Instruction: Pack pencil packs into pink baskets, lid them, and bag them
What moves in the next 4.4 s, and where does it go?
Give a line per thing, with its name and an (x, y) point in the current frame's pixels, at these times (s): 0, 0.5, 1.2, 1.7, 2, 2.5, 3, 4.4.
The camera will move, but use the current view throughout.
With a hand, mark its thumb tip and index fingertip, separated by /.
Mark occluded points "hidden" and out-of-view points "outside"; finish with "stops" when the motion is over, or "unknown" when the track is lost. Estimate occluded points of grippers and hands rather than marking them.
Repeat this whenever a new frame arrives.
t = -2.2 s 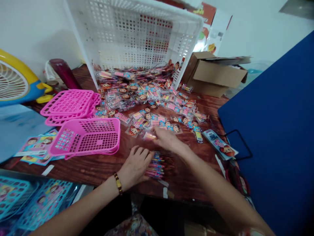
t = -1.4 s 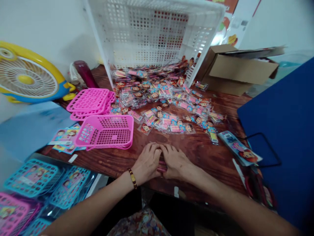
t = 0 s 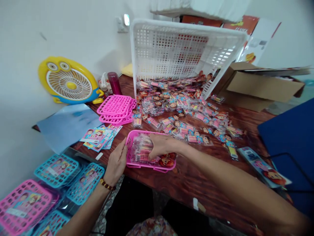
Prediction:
pink plastic basket: (151, 151) (149, 150) (149, 148) (146, 149) (125, 147) (125, 146) (132, 130) (132, 130)
stack of pencil packs: (151, 151) (146, 151) (134, 130) stops
left hand: (128, 146)/(128, 138) (129, 146)/(127, 137) (131, 142)/(130, 132) (147, 130)/(146, 132) (116, 136)/(116, 126) (118, 144)/(114, 139) (147, 148)/(133, 135) (179, 159)/(183, 153)
right hand: (149, 160)/(147, 144) (142, 164)/(143, 142) (160, 146)/(153, 142) (169, 140)/(163, 137) (164, 129)/(161, 127) (147, 133)/(144, 127) (185, 148)/(181, 144) (230, 177)/(218, 171)

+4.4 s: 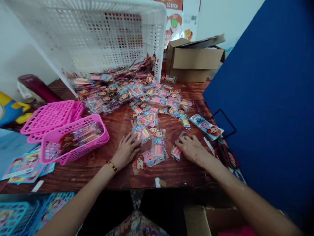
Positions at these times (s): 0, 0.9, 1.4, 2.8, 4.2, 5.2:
stack of pencil packs: (177, 151) (162, 152) (168, 154) (140, 150) (152, 148) (143, 151)
left hand: (138, 148)/(141, 142) (158, 150)/(161, 146) (155, 149)/(153, 148) (129, 149)/(128, 149) (133, 149)/(133, 150) (135, 149)/(137, 150)
right hand: (182, 146)/(175, 144) (170, 148)/(169, 146) (166, 153)/(166, 145) (142, 152)/(140, 146) (161, 148)/(160, 145) (151, 153)/(146, 149)

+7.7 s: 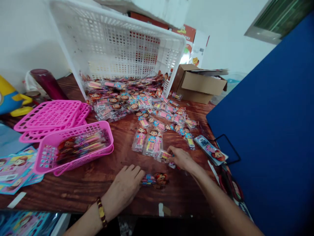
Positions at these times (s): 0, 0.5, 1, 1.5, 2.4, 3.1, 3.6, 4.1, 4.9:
stack of pencil packs: (151, 180) (152, 179) (151, 179) (151, 179) (151, 178) (152, 178) (152, 178) (148, 177) (146, 175)
small bunch of pencil packs: (166, 157) (155, 150) (164, 152) (164, 162) (166, 146) (139, 142) (140, 145) (140, 163) hidden
left hand: (138, 181)/(143, 178) (137, 181)/(142, 178) (138, 180)/(142, 179) (138, 180)/(142, 178) (138, 181)/(142, 178) (139, 181)/(142, 178) (140, 179)/(144, 174) (140, 178)/(146, 171) (141, 176)/(153, 154)
right hand: (168, 158)/(168, 154) (157, 147)/(154, 141) (168, 155)/(170, 149) (164, 159)/(167, 157) (173, 150)/(168, 146) (144, 139)/(135, 138) (143, 147)/(141, 141) (145, 166)/(141, 160) (147, 182)/(144, 166)

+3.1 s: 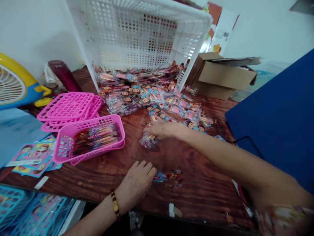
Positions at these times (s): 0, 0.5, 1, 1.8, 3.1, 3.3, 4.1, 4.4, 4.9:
stack of pencil packs: (164, 177) (164, 177) (160, 175) (158, 173) (161, 171) stops
small bunch of pencil packs: (150, 138) (152, 142) (152, 161) hidden hidden hidden hidden hidden hidden
small bunch of pencil packs: hidden hidden hidden hidden (199, 148) (190, 154) (185, 140) (199, 159) (191, 147)
left hand: (150, 178)/(154, 175) (151, 177)/(156, 172) (152, 175)/(157, 169) (152, 174)/(166, 153) (149, 175)/(159, 162) stops
right hand: (156, 136)/(147, 134) (155, 144)/(152, 137) (158, 164)/(153, 157) (159, 181)/(155, 164) (196, 143)/(199, 140) (197, 150)/(203, 152) (184, 145)/(184, 143) (195, 160)/(198, 159) (186, 140)/(192, 139)

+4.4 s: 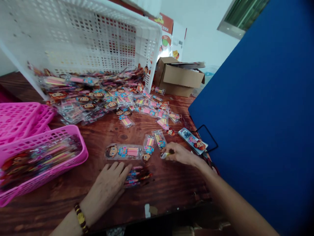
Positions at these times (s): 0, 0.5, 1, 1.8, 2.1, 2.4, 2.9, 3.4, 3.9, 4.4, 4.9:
small bunch of pencil packs: (167, 153) (163, 143) (149, 147) (164, 152) (161, 153) (148, 148) (155, 134) (139, 142) (136, 143) (135, 144) (153, 130)
right hand: (164, 156)/(167, 154) (157, 138)/(163, 136) (148, 147)/(146, 144) (159, 146)/(168, 146) (157, 148)/(161, 142) (145, 153)/(144, 141) (148, 130)/(148, 126) (138, 138)/(149, 134) (133, 141)/(143, 134) (131, 143)/(141, 136) (150, 134)/(153, 126)

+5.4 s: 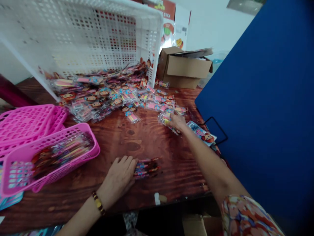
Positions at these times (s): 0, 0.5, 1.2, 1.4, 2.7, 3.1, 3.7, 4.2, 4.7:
small bunch of pencil packs: (169, 123) (132, 152) (133, 156) hidden hidden hidden hidden hidden hidden
small bunch of pencil packs: hidden hidden hidden hidden (144, 131) (145, 140) (145, 140) (150, 141) (153, 136)
yellow pencil pack: hidden hidden hidden hidden (171, 135) (173, 144) stops
left hand: (131, 176)/(137, 162) (134, 175)/(137, 165) (133, 173)/(136, 161) (134, 176)/(135, 151) (133, 175)/(139, 156) (133, 174)/(139, 156) (133, 174)/(139, 156) (133, 175)/(138, 159) (133, 175)/(137, 159)
right hand: (165, 125)/(168, 117) (138, 159)/(131, 149) (138, 161)/(132, 155) (138, 163)/(132, 158) (143, 132)/(147, 124) (152, 130)/(151, 126) (153, 117)/(153, 114) (142, 144)/(142, 138) (156, 134)/(149, 130)

